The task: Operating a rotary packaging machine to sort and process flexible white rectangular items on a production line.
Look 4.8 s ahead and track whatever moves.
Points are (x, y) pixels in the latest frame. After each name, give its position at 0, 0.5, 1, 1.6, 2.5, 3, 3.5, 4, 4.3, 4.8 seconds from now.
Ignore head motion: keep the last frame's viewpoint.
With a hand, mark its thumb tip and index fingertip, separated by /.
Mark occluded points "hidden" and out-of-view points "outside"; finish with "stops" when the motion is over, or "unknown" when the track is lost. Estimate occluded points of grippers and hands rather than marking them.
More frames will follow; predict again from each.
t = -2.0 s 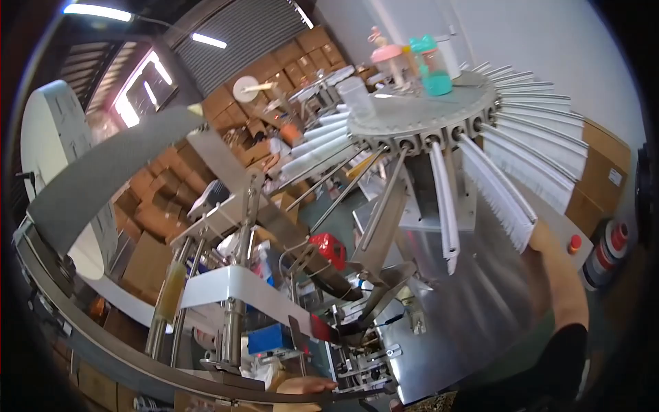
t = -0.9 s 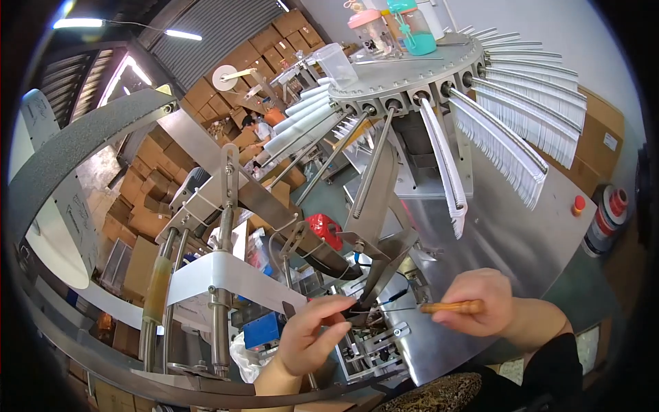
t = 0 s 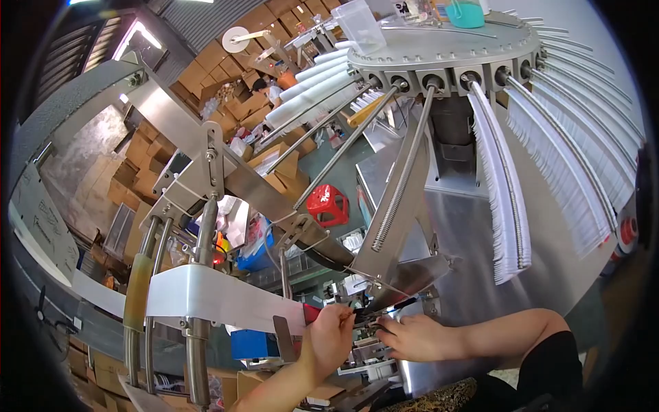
wooden-handled awl: (348, 317) (341, 334) (342, 329) (353, 322) (303, 354) (339, 321) (318, 350) (294, 354) (346, 312) (345, 326)
white plastic floss pick: hidden hidden hidden (523, 299) (567, 273) stops
white plastic floss pick: hidden hidden hidden (455, 318) (464, 303) (464, 303) (464, 303) (464, 303) (456, 305) (481, 278)
left hand: (349, 319)/(346, 309) (352, 338)/(345, 333) (342, 331)/(338, 322) (353, 325)/(349, 317) (313, 353)/(271, 336) (335, 330)/(324, 314) (332, 339)/(319, 326) (311, 356)/(258, 342) (346, 316)/(340, 306) (350, 324)/(341, 319)
right hand: (397, 350)/(389, 334) (383, 342)/(376, 332) (362, 320)/(359, 322) (463, 339)/(467, 325) (362, 336)/(368, 331) (364, 339)/(370, 337) (361, 344)/(364, 340) (435, 340)/(434, 333) (472, 345)/(471, 327) (402, 348)/(392, 335)

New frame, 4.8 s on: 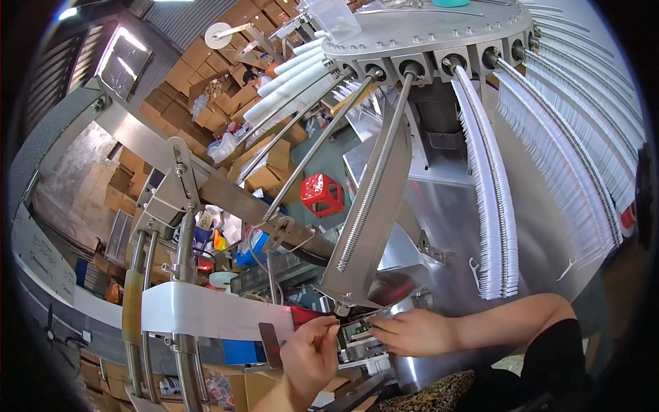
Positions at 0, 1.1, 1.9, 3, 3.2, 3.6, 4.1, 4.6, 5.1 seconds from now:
wooden-handled awl: (332, 330) (340, 320) (338, 316) (339, 324) (325, 334) (289, 361) (285, 341) (333, 310) (320, 331)
left hand: (337, 327)/(328, 323) (339, 316)/(333, 316) (335, 319)/(330, 309) (343, 324)/(332, 324) (329, 338)/(311, 332) (293, 359)/(268, 349) (290, 338)/(261, 321) (337, 310)/(329, 301) (322, 334)/(302, 328)
right hand: (394, 346)/(384, 333) (373, 338)/(369, 331) (372, 335)/(369, 328) (380, 340)/(376, 331) (378, 336)/(374, 329) (369, 337)/(367, 329) (365, 339)/(368, 332) (397, 356)/(401, 342) (393, 349)/(391, 335)

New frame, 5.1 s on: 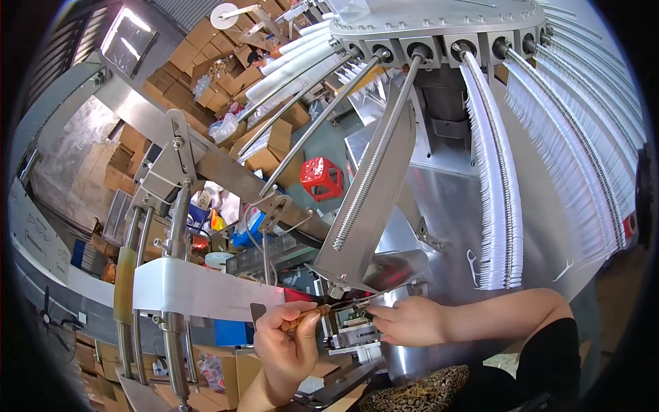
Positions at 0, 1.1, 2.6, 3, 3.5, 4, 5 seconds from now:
wooden-handled awl: (313, 314) (334, 302) (269, 371) (259, 364) (311, 304) (329, 309) (290, 334)
left hand: (315, 318)/(295, 311) (337, 304)/(326, 298) (267, 369)/(236, 349) (252, 365)/(212, 332) (314, 304)/(293, 286) (336, 303)/(326, 299) (295, 333)/(273, 320)
right hand: (386, 338)/(384, 323) (432, 336)/(439, 328) (424, 333)/(432, 321) (426, 347)/(421, 322) (433, 323)/(432, 311) (379, 333)/(375, 323) (358, 328)/(363, 317)

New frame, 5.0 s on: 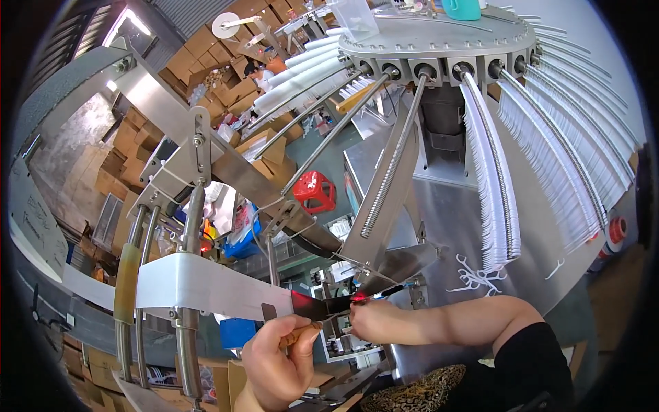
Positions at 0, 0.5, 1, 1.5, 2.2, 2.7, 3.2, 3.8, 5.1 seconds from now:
wooden-handled awl: (307, 330) (341, 295) (321, 321) (312, 316) (320, 317) (292, 330) (267, 343) (278, 356) (269, 336)
left hand: (311, 329)/(291, 315) (349, 297)/(339, 291) (329, 319)/(312, 317) (320, 317)/(303, 312) (332, 316)/(311, 308) (297, 332)/(267, 322) (267, 343)/(244, 333) (273, 362)/(248, 362) (270, 331)/(242, 312)
right hand: (359, 332)/(363, 322) (381, 336)/(381, 327) (373, 329)/(372, 322) (361, 334)/(364, 320) (385, 341)/(387, 329) (374, 330)/(366, 318) (389, 332)/(389, 318) (404, 330)/(404, 317) (434, 303)/(437, 292)

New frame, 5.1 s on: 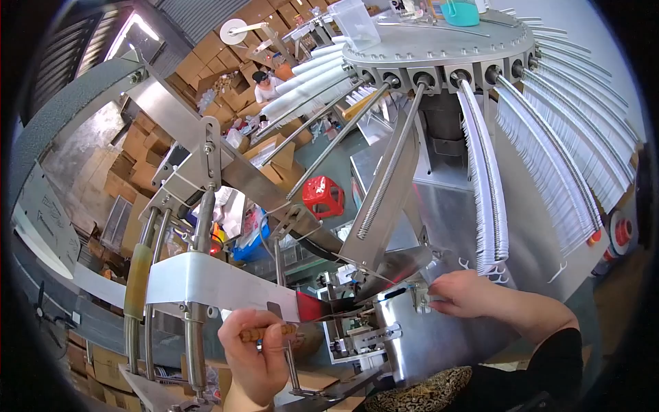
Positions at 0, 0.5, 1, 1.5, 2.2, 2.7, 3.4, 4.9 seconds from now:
wooden-handled awl: (272, 332) (337, 302) (332, 304) (340, 304) (312, 314) (308, 308) (346, 310) (333, 294)
left hand: (273, 327)/(247, 309) (343, 303)/(332, 302) (336, 306)/(329, 307) (342, 307)/(338, 306) (296, 315)/(290, 318) (307, 304)/(300, 305) (342, 311)/(332, 314) (340, 298)/(324, 305)
right hand: (435, 305)/(439, 295) (423, 325)/(426, 313) (400, 339)/(405, 329) (397, 338)/(403, 329) (383, 337)/(391, 327) (386, 337)/(391, 327) stops

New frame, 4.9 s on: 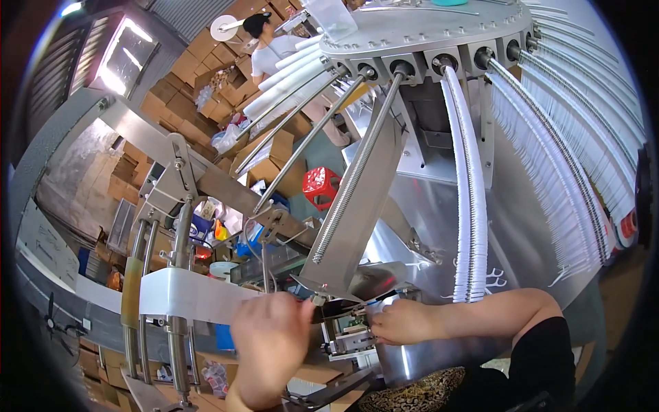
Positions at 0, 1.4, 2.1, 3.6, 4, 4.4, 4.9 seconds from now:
wooden-handled awl: (311, 303) (324, 302) (265, 299) (313, 304) (276, 306) (284, 293) (264, 312)
left hand: (318, 307)/(302, 314) (327, 307)/(321, 307) (252, 295)/(249, 306) (312, 307)/(307, 307) (265, 300)/(261, 305) (266, 290)/(260, 294) (241, 301)/(237, 310)

